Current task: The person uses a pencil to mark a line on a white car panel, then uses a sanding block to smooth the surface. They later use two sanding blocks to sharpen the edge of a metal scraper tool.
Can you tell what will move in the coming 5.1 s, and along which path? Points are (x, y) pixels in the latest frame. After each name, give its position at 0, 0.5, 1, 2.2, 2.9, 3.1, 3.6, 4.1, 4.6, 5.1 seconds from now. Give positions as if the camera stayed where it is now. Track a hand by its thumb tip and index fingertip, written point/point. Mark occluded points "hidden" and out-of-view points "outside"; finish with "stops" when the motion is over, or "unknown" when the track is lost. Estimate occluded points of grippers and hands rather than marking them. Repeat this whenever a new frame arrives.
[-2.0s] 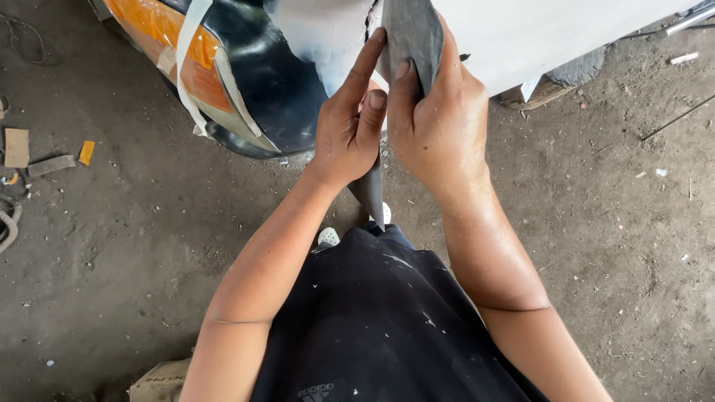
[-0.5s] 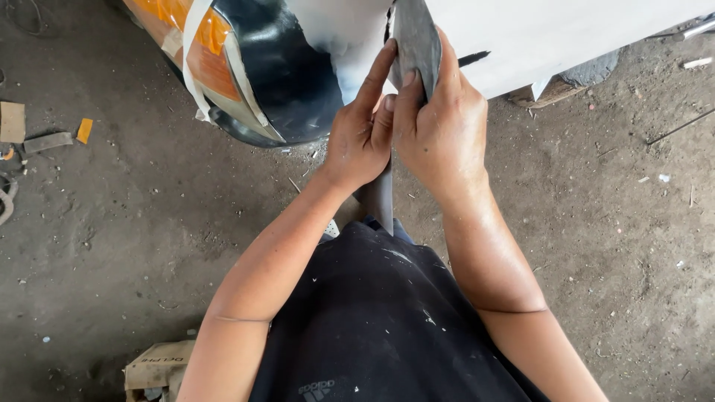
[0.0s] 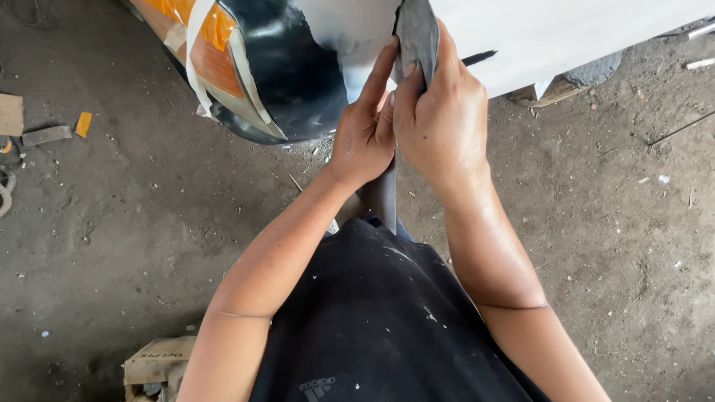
square metal scraper blade: (417, 40) (407, 72) (398, 59) (356, 209) (474, 199) (462, 204) (482, 215) (422, 220) (439, 183) (430, 219)
dark metal scraper blade: (382, 199) (367, 210) (367, 211) (312, 266) (398, 244) (412, 201) (383, 262) (410, 275) (405, 303) (414, 281)
left hand: (398, 98)/(385, 44) (385, 116)/(386, 78) (383, 113)/(387, 76) (327, 185)/(333, 184) (415, 174)/(393, 158) (429, 111)/(403, 62) (379, 217)/(368, 213) (395, 210)/(395, 210) (404, 243)/(399, 246) (408, 217)/(405, 215)
right hand: (418, 68)/(435, 19) (404, 105)/(426, 59) (396, 100)/(412, 46) (361, 212)/(353, 200) (477, 206)/(469, 195) (469, 216)/(462, 209) (484, 225)/(478, 213) (425, 228)/(422, 226) (447, 190)/(438, 188) (432, 225)/(424, 220)

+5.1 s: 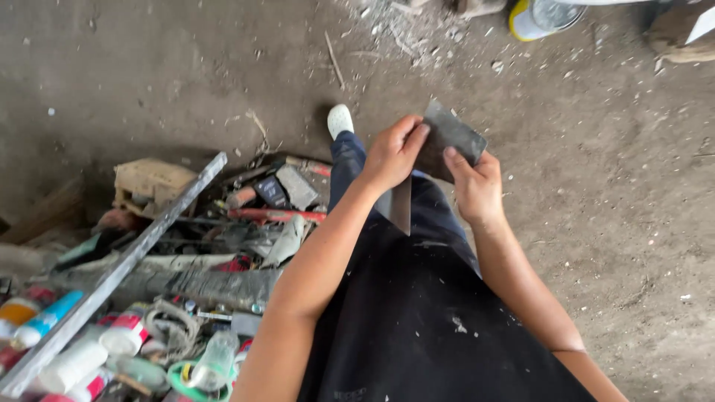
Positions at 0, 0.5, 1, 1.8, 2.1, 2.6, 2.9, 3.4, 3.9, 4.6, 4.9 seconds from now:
square metal scraper blade: (451, 141) (418, 100) (396, 109) (281, 221) (286, 235) (282, 256) (296, 260) (305, 311) (335, 378) (326, 367) (317, 376)
dark metal scraper blade: (397, 204) (356, 182) (330, 190) (332, 278) (357, 285) (351, 286) (368, 287) (367, 329) (376, 396) (366, 390) (360, 399)
left hand: (425, 126)/(423, 123) (388, 102)/(396, 111) (360, 111)/(361, 125) (264, 231)/(279, 225) (284, 256)/(299, 247) (282, 277)/(294, 263) (303, 277)/(316, 267) (312, 323)/(315, 312) (336, 388)/(340, 378) (328, 378)/(332, 367) (319, 386)/(323, 375)
right hand: (449, 148)/(443, 139) (404, 132)/(404, 104) (390, 130)/(379, 128) (297, 238)/(287, 235) (303, 236)/(294, 227) (290, 242)/(286, 236) (307, 256)/(292, 242) (316, 307)/(307, 302) (268, 377)/(277, 368) (245, 369)/(254, 367) (249, 359)/(270, 351)

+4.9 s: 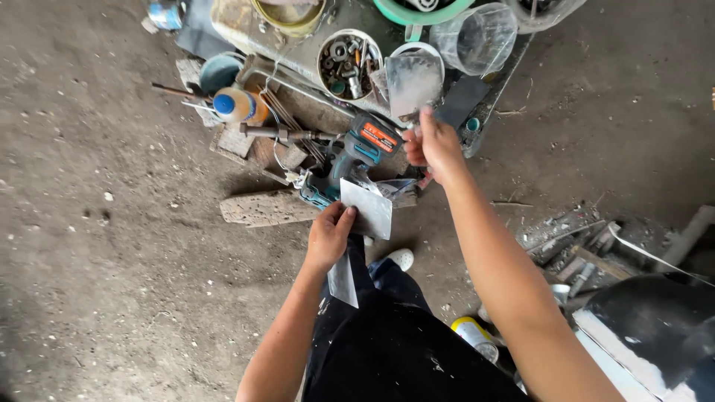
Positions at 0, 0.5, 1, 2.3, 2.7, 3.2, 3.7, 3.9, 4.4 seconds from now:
square metal scraper blade: (368, 209) (498, 267) (634, 337) outside outside outside outside outside outside
dark metal scraper blade: (343, 280) (438, 305) (547, 344) outside outside outside outside outside outside
left hand: (354, 210)/(354, 207) (491, 264)/(486, 242) (615, 320)/(603, 308) outside outside outside outside outside outside
right hand: (429, 112)/(411, 136) (504, 265)/(501, 245) (641, 366)/(643, 346) outside outside outside outside outside outside

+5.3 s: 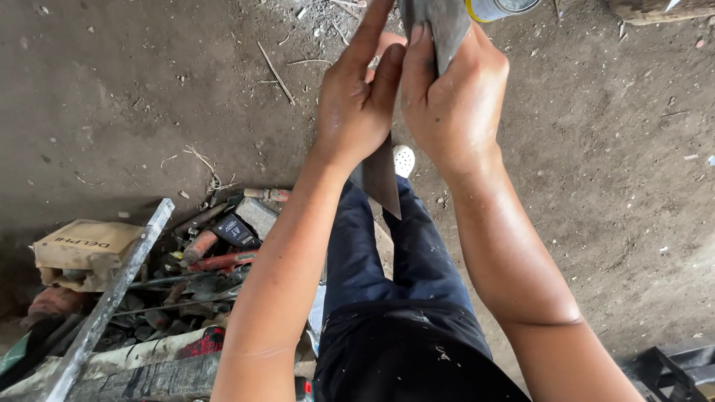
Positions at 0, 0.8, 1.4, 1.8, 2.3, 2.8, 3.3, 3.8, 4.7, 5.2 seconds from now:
square metal scraper blade: (438, 22) (433, 26) (436, 11) (436, 7) (430, 13) (425, 32) (421, 18) (410, 15) (436, 91) (412, 79)
dark metal scraper blade: (380, 179) (376, 163) (373, 151) (377, 146) (377, 152) (376, 158) (375, 146) (375, 142) (372, 172) (346, 151)
left hand: (395, 49)/outside (391, 25)/outside (393, 10)/outside (391, 8)/outside (391, 17)/outside (392, 35)/outside (384, 19)/outside (378, 19)/outside (383, 61)/(394, 70) (382, 52)/(389, 55)
right hand: (427, 29)/(422, 19) (417, 40)/(418, 20) (415, 8)/outside (417, 15)/(417, 7) (412, 12)/(412, 3) (411, 39)/(413, 29) (401, 13)/(400, 6) (395, 10)/outside (394, 129)/(394, 106) (389, 88)/(386, 75)

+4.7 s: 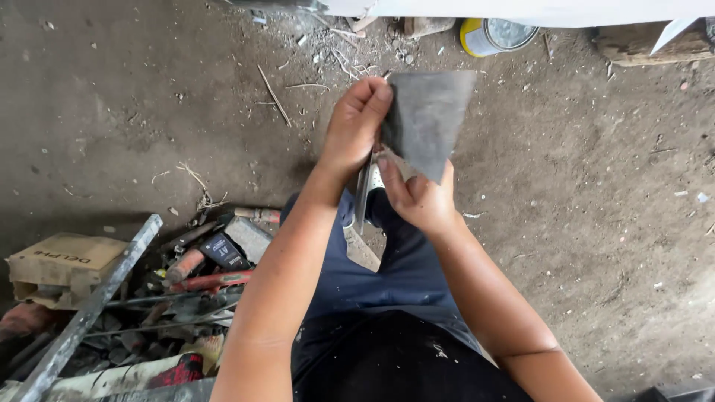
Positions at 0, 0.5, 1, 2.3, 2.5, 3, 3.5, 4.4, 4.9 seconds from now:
square metal scraper blade: (429, 117) (405, 104) (396, 65) (397, 88) (387, 82) (378, 73) (375, 71) (369, 65) (356, 67)
dark metal scraper blade: (363, 195) (337, 173) (343, 154) (305, 155) (306, 165) (314, 151) (305, 144) (302, 144) (291, 126)
left hand: (377, 85)/(388, 94) (377, 77)/(384, 80) (365, 58)/(368, 30) (352, 68)/(358, 76) (331, 59)/(351, 75) (331, 38)/(340, 70) (325, 36)/(335, 72) (320, 31)/(332, 62) (308, 20)/(319, 47)
right hand: (385, 154)/(386, 131) (381, 112)/(379, 100) (376, 67)/(376, 56) (400, 93)/(403, 78) (402, 73)/(405, 59) (395, 62)/(397, 51) (392, 57)/(396, 49) (381, 46)/(386, 40) (368, 50)/(362, 49)

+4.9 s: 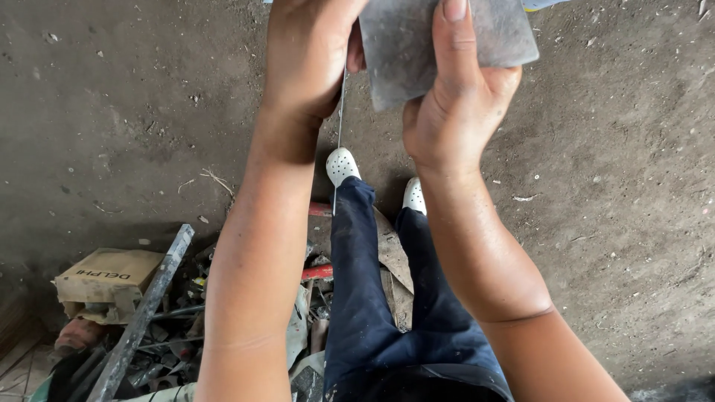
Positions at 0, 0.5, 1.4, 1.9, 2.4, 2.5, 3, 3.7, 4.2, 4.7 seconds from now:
square metal scraper blade: (436, 42) (468, 53) (452, 39) (474, 57) (357, 65) (240, 116) (478, 70) (481, 76) (461, 45) (421, 57)
dark metal scraper blade: (340, 140) (382, 173) (385, 166) (399, 175) (341, 186) (290, 235) (300, 198) (352, 170) (403, 161) (371, 187)
left hand: outside/(374, 20) outside/(413, 43) (380, 3)/(393, 49) (397, 4)/(408, 52) (284, 49)/(311, 50) (201, 139)/(242, 112) (291, 86)/(315, 106) (294, 53)/(308, 45) (396, 16)/(401, 65) (346, 3)/(362, 45)
right hand: (461, 12)/(446, 13) (494, 32)/(492, 22) (492, 3)/outside (495, 28)/(497, 13) (384, 26)/(376, 33) (262, 116)/(252, 96) (493, 61)/(491, 31) (478, 75)/(475, 50) (491, 1)/(483, 12) (451, 21)/(447, 6)

